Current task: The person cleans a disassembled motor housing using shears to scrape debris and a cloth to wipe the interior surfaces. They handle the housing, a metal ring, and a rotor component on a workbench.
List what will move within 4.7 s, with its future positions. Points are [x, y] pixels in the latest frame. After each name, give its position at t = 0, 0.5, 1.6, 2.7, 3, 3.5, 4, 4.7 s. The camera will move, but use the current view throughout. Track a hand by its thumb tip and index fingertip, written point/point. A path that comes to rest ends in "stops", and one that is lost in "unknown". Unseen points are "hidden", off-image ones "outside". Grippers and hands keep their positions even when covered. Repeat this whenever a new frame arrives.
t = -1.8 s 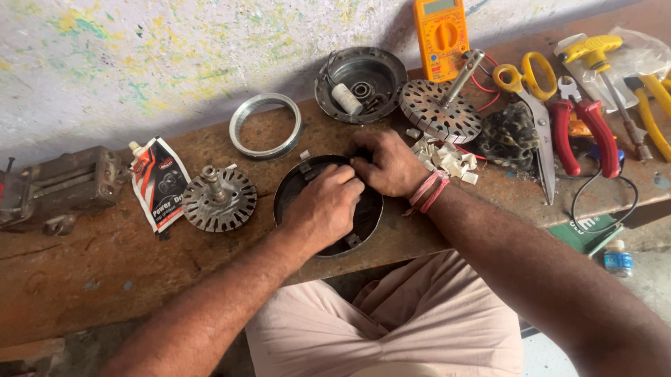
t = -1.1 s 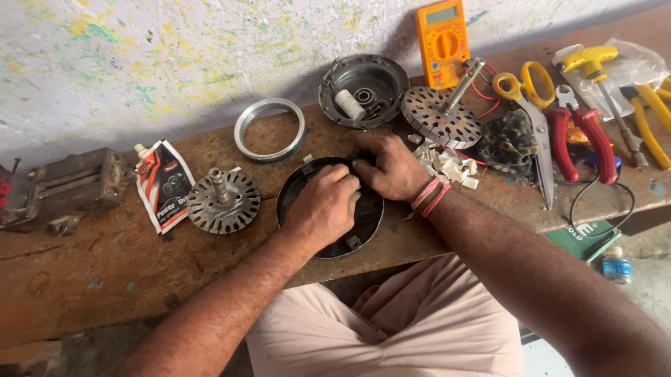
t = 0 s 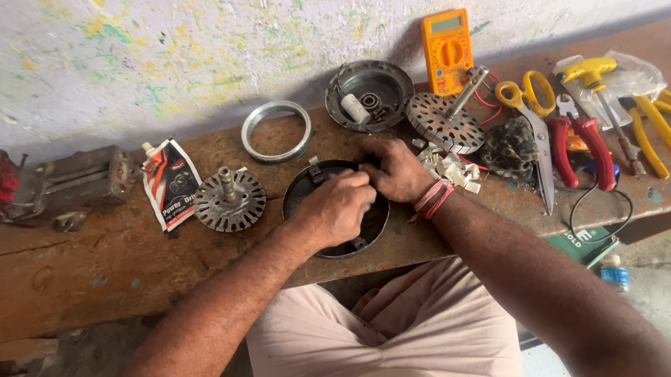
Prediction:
left hand: [363, 205]/[361, 208] [359, 196]/[357, 195] [360, 194]/[356, 191] [365, 207]/[363, 212] [360, 192]/[356, 191] [362, 197]/[364, 196] [316, 255]/[318, 234] [398, 274]/[398, 253]
right hand: [361, 169]/[363, 158] [362, 168]/[362, 157] [363, 169]/[364, 158] [367, 171]/[363, 155] [365, 169]/[364, 158] [365, 167]/[362, 155] [366, 144]/[370, 155] [366, 148]/[366, 151]

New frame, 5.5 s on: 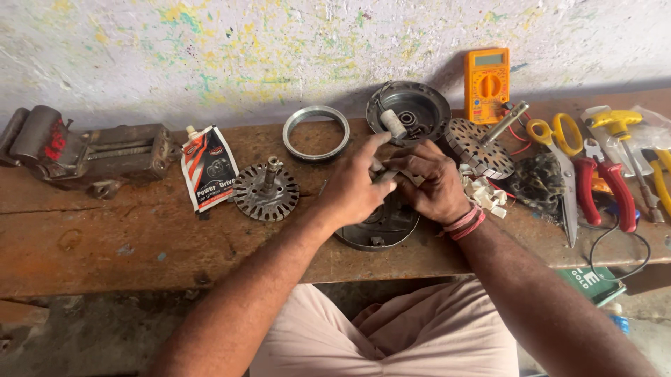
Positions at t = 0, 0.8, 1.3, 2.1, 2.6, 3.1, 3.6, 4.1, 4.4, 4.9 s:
small dark scrap of cleaning cloth: [386, 176] [392, 159] [385, 186] hidden hidden hidden hidden hidden hidden hidden
left hand: [394, 183]/[385, 136] [406, 144]/[405, 147] [386, 195]/[390, 172] [388, 199]/[396, 191] [386, 208]/[393, 209] [390, 202]/[389, 200] [389, 195]/[388, 194] [384, 205]/[385, 208] [388, 194]/[388, 193] [391, 199]/[392, 198]
right hand: [400, 181]/[390, 165] [392, 187]/[397, 176] [407, 152]/[405, 154] [394, 170]/[392, 162] stops

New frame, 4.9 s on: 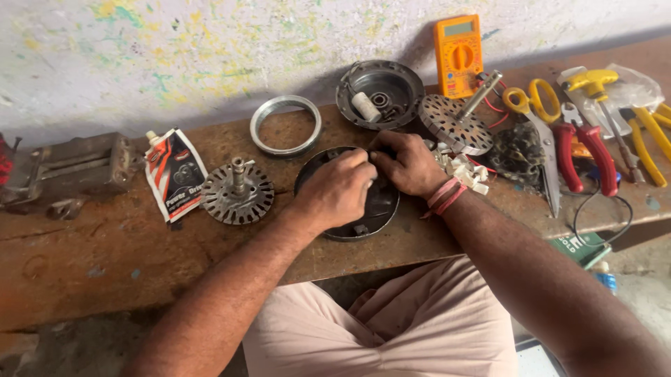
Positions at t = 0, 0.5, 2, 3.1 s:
round dark metal motor cover with tabs: [347, 194] [348, 197] [351, 196] [361, 178]
left hand: [373, 189]/[374, 188] [375, 194]/[374, 197] [387, 150]/[360, 126] [364, 152]/[355, 121]
right hand: [376, 159]/[375, 151] [376, 159]/[375, 151] [402, 146]/[396, 137] [390, 206]/[374, 184]

